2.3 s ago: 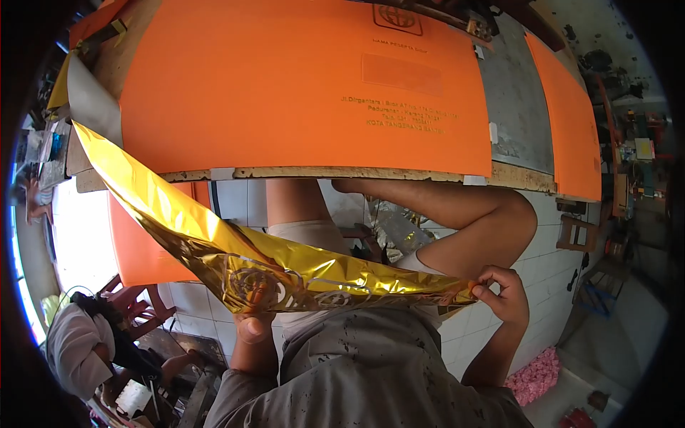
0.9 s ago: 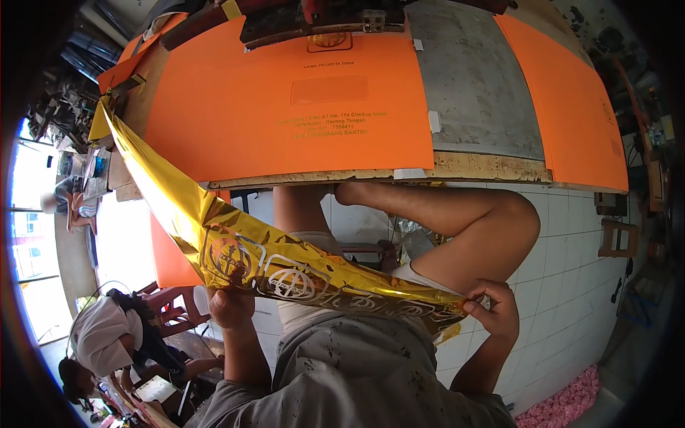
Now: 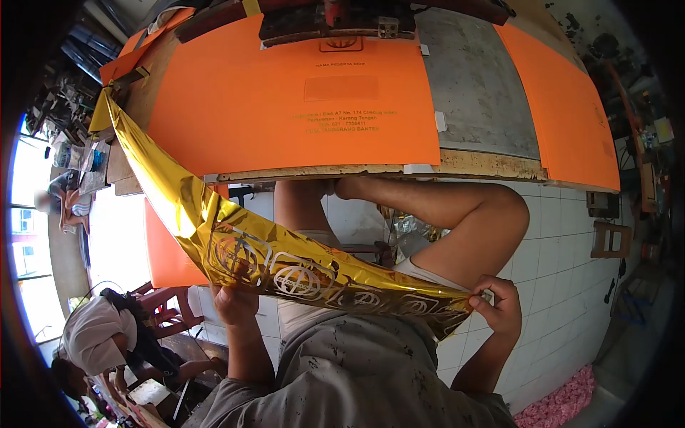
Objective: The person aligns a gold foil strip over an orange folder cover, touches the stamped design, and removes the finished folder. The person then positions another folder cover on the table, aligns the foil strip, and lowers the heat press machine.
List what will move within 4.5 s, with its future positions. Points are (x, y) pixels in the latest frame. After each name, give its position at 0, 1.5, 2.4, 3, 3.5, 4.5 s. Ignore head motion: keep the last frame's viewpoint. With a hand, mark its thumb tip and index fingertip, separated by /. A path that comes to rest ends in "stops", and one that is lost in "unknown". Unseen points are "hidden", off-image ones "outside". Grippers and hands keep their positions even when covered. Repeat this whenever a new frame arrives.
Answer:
gold foil strip: (262, 260) (249, 271) (309, 249) stops
orange folder cover with gold globe logo: (294, 102) (294, 102) (276, 83) (266, 73) (277, 129) (278, 128)
left hand: (216, 297)/(219, 248) (166, 261)/(160, 249) (246, 187)/(242, 161) (207, 132)/(202, 132) (295, 187)/(270, 129) (300, 184)/(269, 128)
right hand: (469, 300)/(474, 297) (469, 203)/(505, 180) (389, 190)/(392, 154) (394, 137)/(383, 118) (363, 271)/(358, 224) (297, 210)/(292, 135)

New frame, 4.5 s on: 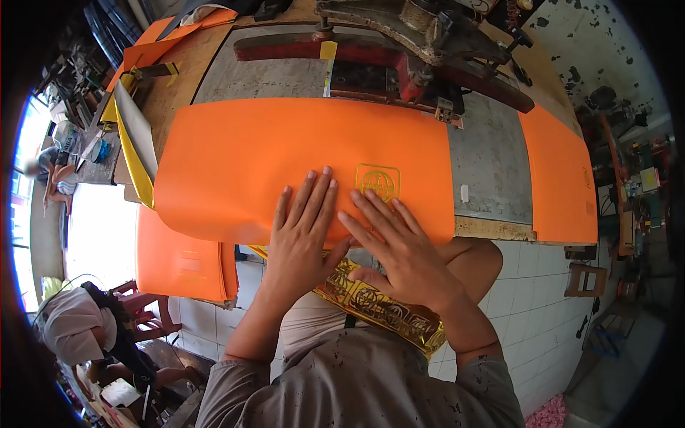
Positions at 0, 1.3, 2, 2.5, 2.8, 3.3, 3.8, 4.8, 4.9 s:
orange folder cover with gold globe logo: (305, 163) hidden (308, 169) (309, 218) (311, 214) (368, 276) (581, 224) (560, 175) (562, 179)
right hand: (353, 263)/(359, 198) (389, 244)/(409, 190) (430, 261)/(434, 249) (428, 284)/(430, 254) (439, 275)/(446, 236) (519, 281)/(533, 249) (631, 220)/(633, 216) (561, 205)/(573, 193) (550, 218)/(564, 202)

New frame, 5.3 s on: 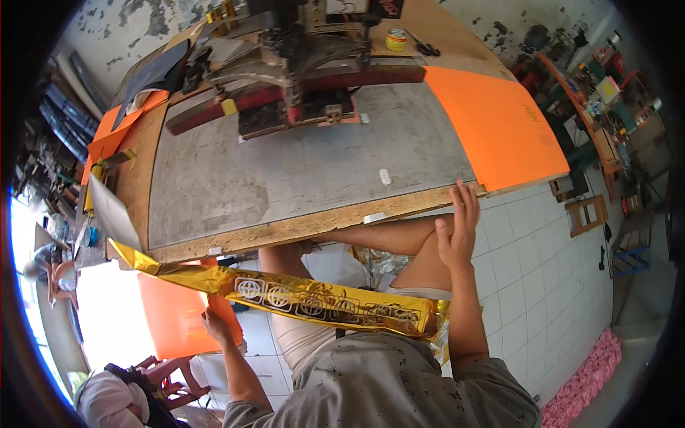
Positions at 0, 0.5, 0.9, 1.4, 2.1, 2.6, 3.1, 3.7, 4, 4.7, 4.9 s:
orange folder cover with gold text: (184, 314) (192, 303) (184, 315) (190, 356) (300, 264) (272, 199) (263, 181) stops
left hand: (211, 311)/(210, 309) (190, 316)/(195, 320) (199, 347)/(199, 344) (253, 379)/(227, 365) (183, 316)/(169, 293) (145, 224)/(136, 206) (231, 263)/(218, 242) (218, 256)/(206, 239) (222, 257)/(211, 240) (206, 271)/(201, 263) (178, 301)/(173, 295)
right hand: (438, 216)/(453, 189) (440, 216)/(451, 190) (278, 356)/(264, 333) (214, 368)/(202, 356) (422, 206)/(421, 186) (380, 118)/(385, 106) (376, 241)/(376, 210) (361, 247)/(360, 203) (365, 246)/(366, 204) (419, 217)/(421, 207) (453, 219)/(452, 205)

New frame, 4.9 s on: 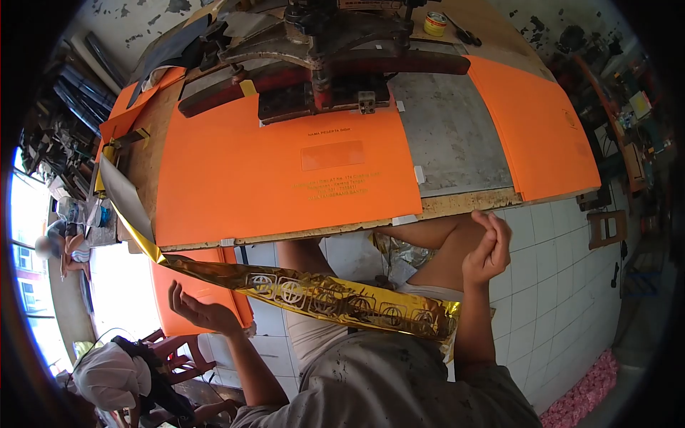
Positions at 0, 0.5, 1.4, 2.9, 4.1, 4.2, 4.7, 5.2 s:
left hand: (186, 292)/(181, 285) (293, 253)/(278, 241) (281, 253)/(280, 249) (293, 248)/(294, 246) (291, 251)/(292, 248) (291, 250)/(292, 248) (297, 242)/(298, 241) (299, 241)/(300, 240)
right hand: (487, 230)/(487, 215) (452, 206)/(474, 199) (441, 209)/(476, 202) (437, 207)/(475, 203) (437, 207)/(475, 205) (438, 207)/(475, 204) (447, 209)/(473, 202) (449, 211)/(474, 203)

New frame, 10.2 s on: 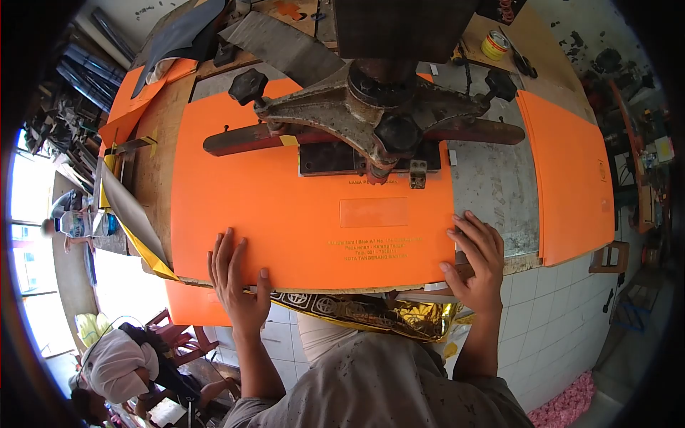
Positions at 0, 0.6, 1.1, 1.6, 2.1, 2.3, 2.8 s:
gold foil strip: (316, 304) (316, 304) (316, 304) (316, 304) (316, 304) (316, 304) (279, 299)
left hand: (260, 268)/(242, 240) (262, 268)/(244, 241) (257, 270)/(242, 244) (256, 269)/(243, 245) (254, 275)/(235, 250) (211, 307)/(193, 293) (227, 299)/(209, 291)
right hand: (444, 262)/(452, 234) (445, 261)/(451, 234) (447, 264)/(452, 236) (447, 264)/(452, 235) (452, 263)/(456, 239) (466, 270)/(474, 268) (376, 330)/(378, 310)

